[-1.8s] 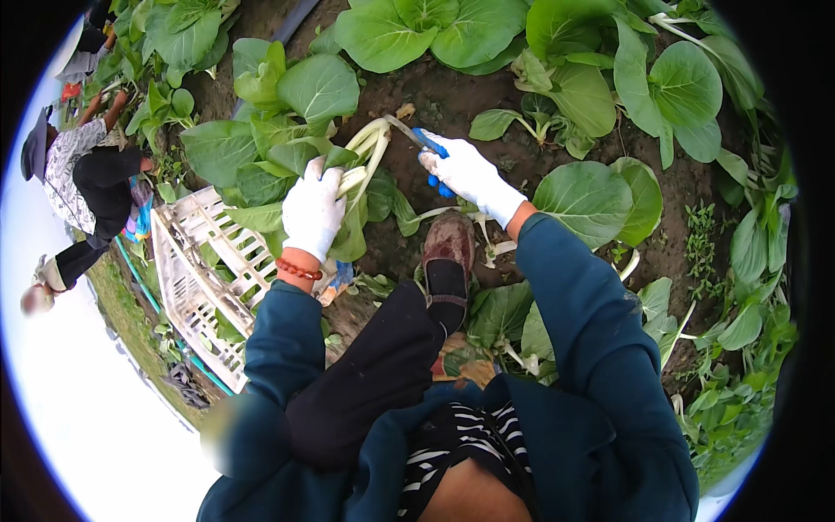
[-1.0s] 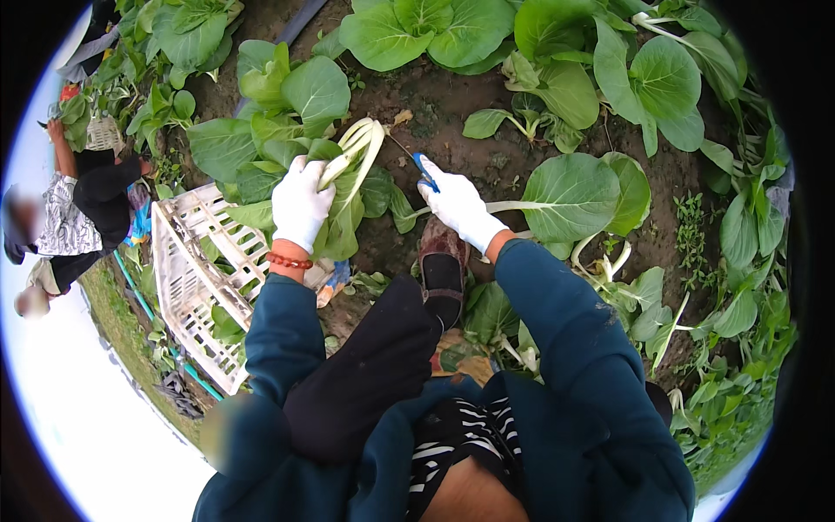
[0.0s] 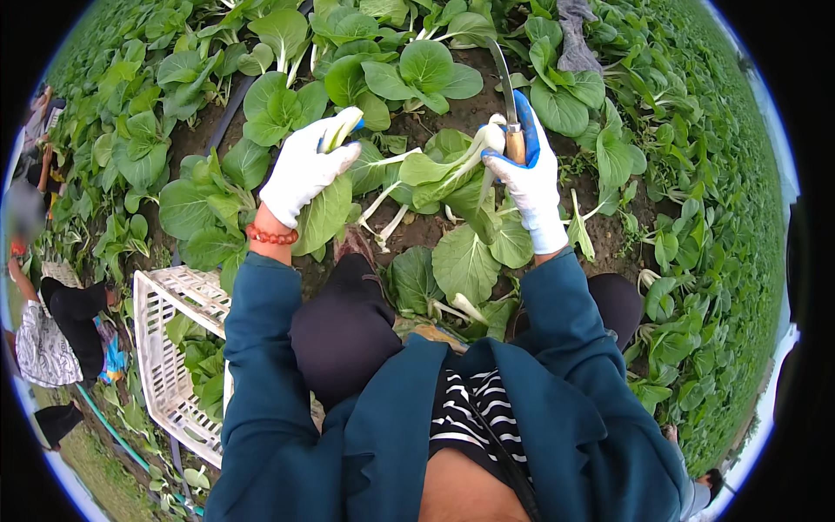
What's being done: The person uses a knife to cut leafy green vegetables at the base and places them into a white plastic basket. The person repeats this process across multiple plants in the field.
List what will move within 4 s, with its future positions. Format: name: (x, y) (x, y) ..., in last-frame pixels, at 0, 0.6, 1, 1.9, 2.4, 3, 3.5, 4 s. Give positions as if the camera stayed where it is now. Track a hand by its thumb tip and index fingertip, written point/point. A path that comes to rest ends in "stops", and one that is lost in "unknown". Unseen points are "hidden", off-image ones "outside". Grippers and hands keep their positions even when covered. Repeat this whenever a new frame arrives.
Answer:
curved knife with wooden handle: (510, 110) (533, 143) (485, 131) (263, 207) (260, 216) (281, 202) (278, 123) (137, 177)
bunch of bok choy: (326, 163) (391, 204) (252, 212) (203, 261) (206, 260) (191, 239) (175, 306) (170, 308)
broad-leaved bok choy: (209, 209) (209, 209) (209, 209) (206, 228) (216, 235) (219, 222) (218, 197) (169, 234)
left hand: (357, 153)/(353, 123) (425, 211)/(437, 166) (321, 205)/(314, 201) (223, 256)/(224, 250) (227, 260)/(227, 252) (213, 244)/(211, 231) (205, 303)/(192, 267) (211, 287)/(150, 224)
right hand: (482, 153)/(513, 98) (511, 158)/(513, 115) (476, 136)/(478, 121) (270, 215)/(268, 207) (264, 224)/(263, 216) (275, 208)/(276, 212) (252, 163)/(263, 130) (162, 267)/(132, 182)

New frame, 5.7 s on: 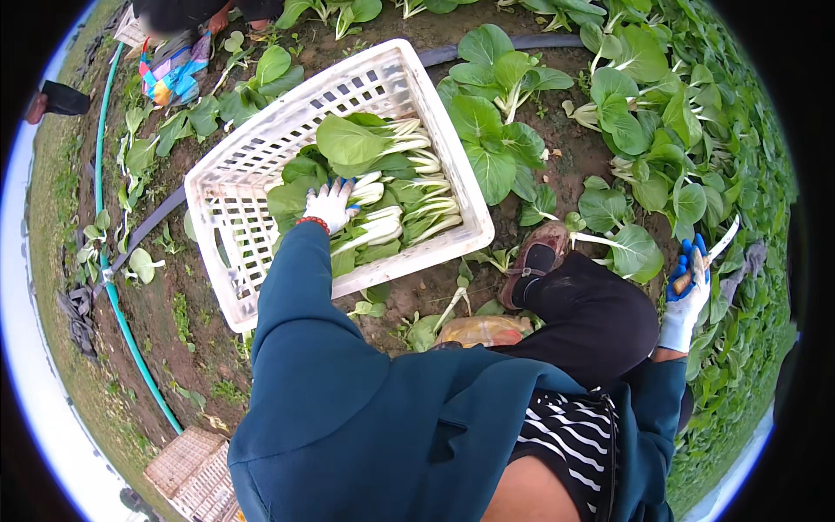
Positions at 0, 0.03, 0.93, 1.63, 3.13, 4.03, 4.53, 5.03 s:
curved knife with wooden handle: (706, 258) (700, 248) (564, 178) (472, 163) (641, 184) (625, 177) (611, 170) (637, 179)
bunch of bok choy: (346, 202) (337, 203) (324, 187) stops
small bok choy: (493, 157) (493, 157) (426, 118) (397, 141) (598, 194) (527, 167) (569, 205) (595, 208)
left hand: (352, 215)/(342, 185) (351, 216)/(341, 185) (487, 158)/(485, 135) (431, 159)/(425, 155) (609, 214)/(630, 171) (567, 181)/(572, 164) (593, 201)/(594, 180) (613, 205)/(604, 174)
right hand: (693, 246)/(694, 231) (690, 246)/(691, 231) (567, 193)/(558, 179) (481, 175)/(472, 162) (626, 217)/(633, 183) (619, 199)/(633, 178) (603, 203)/(613, 173) (629, 204)/(628, 178)

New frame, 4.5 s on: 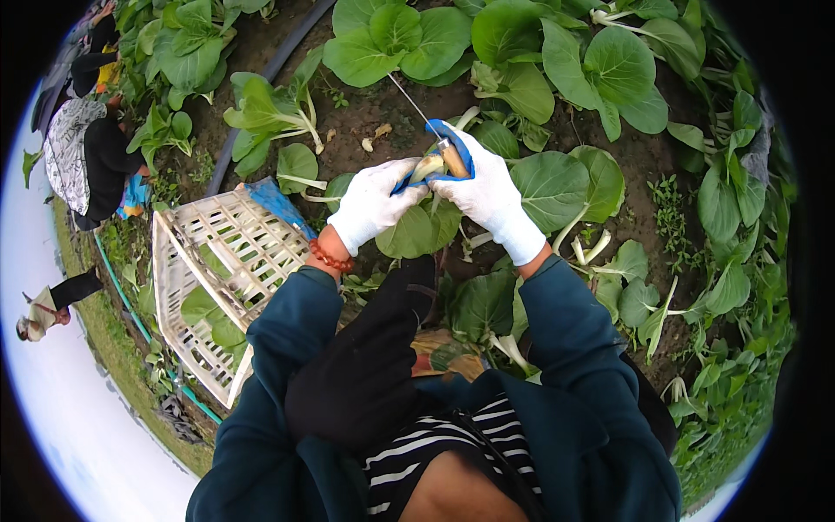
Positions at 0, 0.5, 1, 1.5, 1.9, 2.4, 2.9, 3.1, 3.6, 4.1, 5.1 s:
curved knife with wooden handle: (431, 127) (472, 115) (397, 147) (320, 137) (332, 136) (325, 142) (333, 178) (360, 155) (394, 105) (432, 127) (444, 125)
small bok choy: (420, 196) (445, 188) (240, 150) (262, 178) (282, 191) (271, 199) (257, 188) (247, 198) (250, 233) (373, 219) (286, 79)
pale green bok choy: (267, 115) (267, 115) (259, 110) (270, 136) (276, 143) (270, 154) (269, 152) (273, 149) (349, 178) (401, 234) hidden
large bok choy: (395, 39) (395, 39) (395, 39) (395, 39) (395, 39) (395, 39) (395, 39) (395, 39) (395, 39) (395, 39) (324, 41)
left hand: (421, 190)/(420, 154) (430, 193)/(423, 139) (274, 139)/(276, 124) (285, 177)/(286, 172) (308, 188)/(305, 185) (292, 198)/(284, 194) (276, 186)/(266, 181) (271, 187)/(266, 181) (270, 229)/(268, 174) (413, 239)/(420, 182) (320, 79)/(309, 76)
right hand: (438, 183)/(440, 126) (466, 169)/(464, 119) (403, 172)/(401, 156) (324, 156)/(324, 134) (338, 154)/(338, 136) (329, 156)/(329, 143) (335, 188)/(338, 179) (353, 186)/(356, 166) (379, 156)/(383, 119) (407, 199)/(424, 147) (444, 160)/(448, 134)

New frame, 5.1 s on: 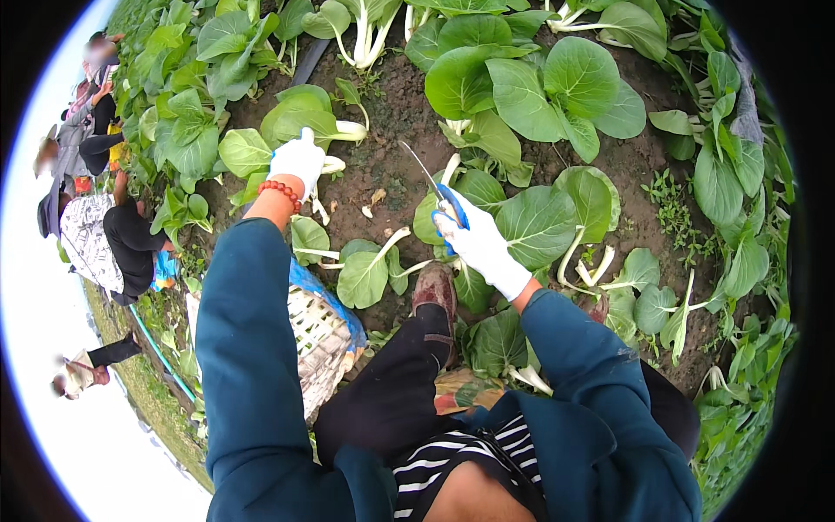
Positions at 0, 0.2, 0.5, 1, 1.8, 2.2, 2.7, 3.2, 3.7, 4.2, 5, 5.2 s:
curved knife with wooden handle: (433, 185) (406, 159) (390, 135) (389, 137) (386, 158) (398, 168) (419, 135) (202, 304) (271, 265) (540, 244) (560, 282) (594, 296)
small bok choy: (287, 159) (297, 177) (321, 173) (323, 182) (319, 198) (301, 233) (281, 330) (246, 357) (221, 340) (230, 351) (276, 319) (262, 325)
large bok choy: (311, 124) (322, 131) (321, 122) (328, 133) (323, 150) (330, 186) (290, 259) (232, 455) hidden hidden hidden hidden
left hand: (317, 155)/(308, 153) (327, 175)/(324, 173) (335, 171)/(334, 121) (335, 179)/(322, 167) (330, 190)/(317, 181) (319, 228)/(302, 198) (298, 334)/(275, 267) (298, 354)/(227, 251) (257, 349)/(215, 331) (241, 338)/(228, 322) (288, 316)/(276, 304) (260, 328)/(252, 314)
right hand: (437, 219)/(440, 191) (406, 180)/(410, 153) (395, 158)/(397, 135) (393, 157)/(397, 139) (390, 175)/(391, 159) (395, 171)/(390, 163) (382, 183)/(403, 119) (229, 359)/(187, 255) (331, 307)/(265, 261) (537, 279)/(535, 241) (547, 313)/(552, 279) (570, 340)/(585, 287)

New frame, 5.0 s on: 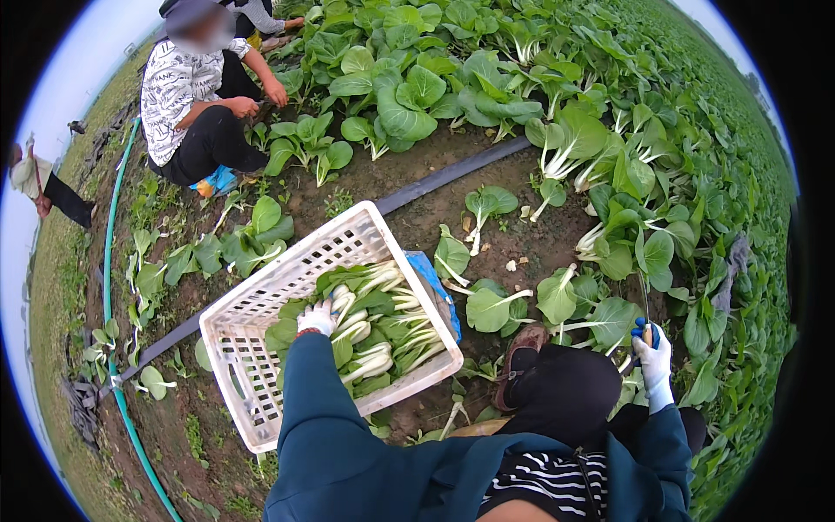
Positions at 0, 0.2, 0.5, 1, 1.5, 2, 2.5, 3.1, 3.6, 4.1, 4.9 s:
curved knife with wooden handle: (647, 321) (677, 307) (722, 327) (726, 375) (725, 373) (735, 419) (719, 460) (717, 452) (739, 414) (759, 414) (674, 432)
white plastic basket: (329, 324) (329, 324) (352, 342) (406, 319) (510, 236) (674, 246) stops
small orange patterned stool: (480, 428) (480, 428) hidden hidden hidden hidden (546, 442) (530, 475) hidden hidden (634, 394)
left hand: (338, 315)/(327, 298) (316, 306)/(307, 288) (380, 261)/(384, 263) (410, 231)/(398, 228) (536, 131)/(528, 133) (659, 216)/(640, 206) (565, 446)/(562, 426) (526, 472)/(523, 463) (595, 419)/(585, 413) (610, 385)/(606, 379) (679, 397)/(681, 399)
right hand: (638, 338)/(640, 323) (666, 329)/(670, 309) (712, 347)/(715, 326) (721, 382)/(718, 369) (722, 379)/(715, 368) (736, 419)/(736, 401) (731, 454)/(732, 444) (718, 457)/(714, 440) (740, 414)/(739, 404) (761, 412)/(759, 405) (675, 428)/(671, 431)

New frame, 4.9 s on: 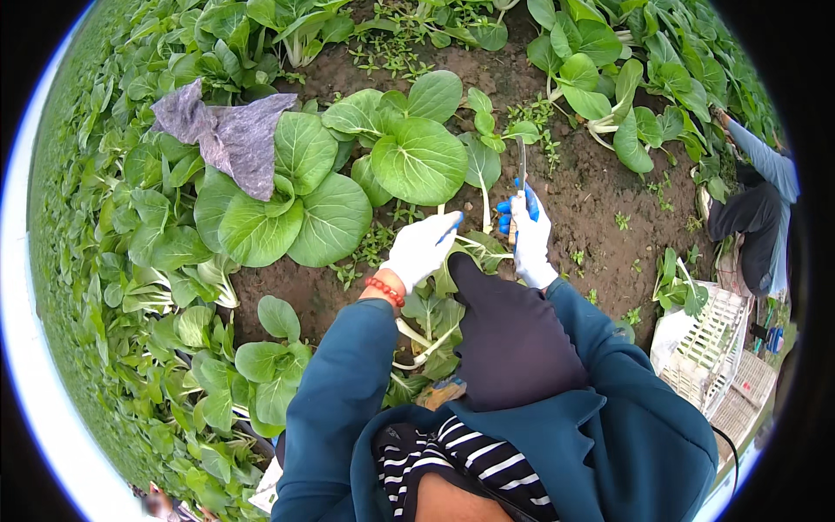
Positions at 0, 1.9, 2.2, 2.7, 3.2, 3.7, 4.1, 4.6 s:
curved knife with wooden handle: (522, 185) (411, 162) (411, 182) (418, 178) (411, 189) (433, 185) (464, 170) (346, 204)
thin-stalked bok choy: (404, 144) (378, 174) (371, 183) (385, 214) (386, 240) (409, 236) (408, 223) (362, 285)
left hand: (455, 232)/(459, 212) (371, 206)/(366, 189) (367, 212)/(361, 195) (386, 267)/(388, 236) (378, 288)/(371, 258) (423, 242)/(409, 209) (425, 207)/(405, 198) (279, 227)/(270, 176)
right hand: (516, 198)/(519, 185) (420, 181)/(414, 166) (423, 199)/(418, 188) (419, 181)/(411, 175) (405, 204)/(404, 194) (431, 210)/(423, 186) (461, 188)/(462, 170) (368, 229)/(355, 198)

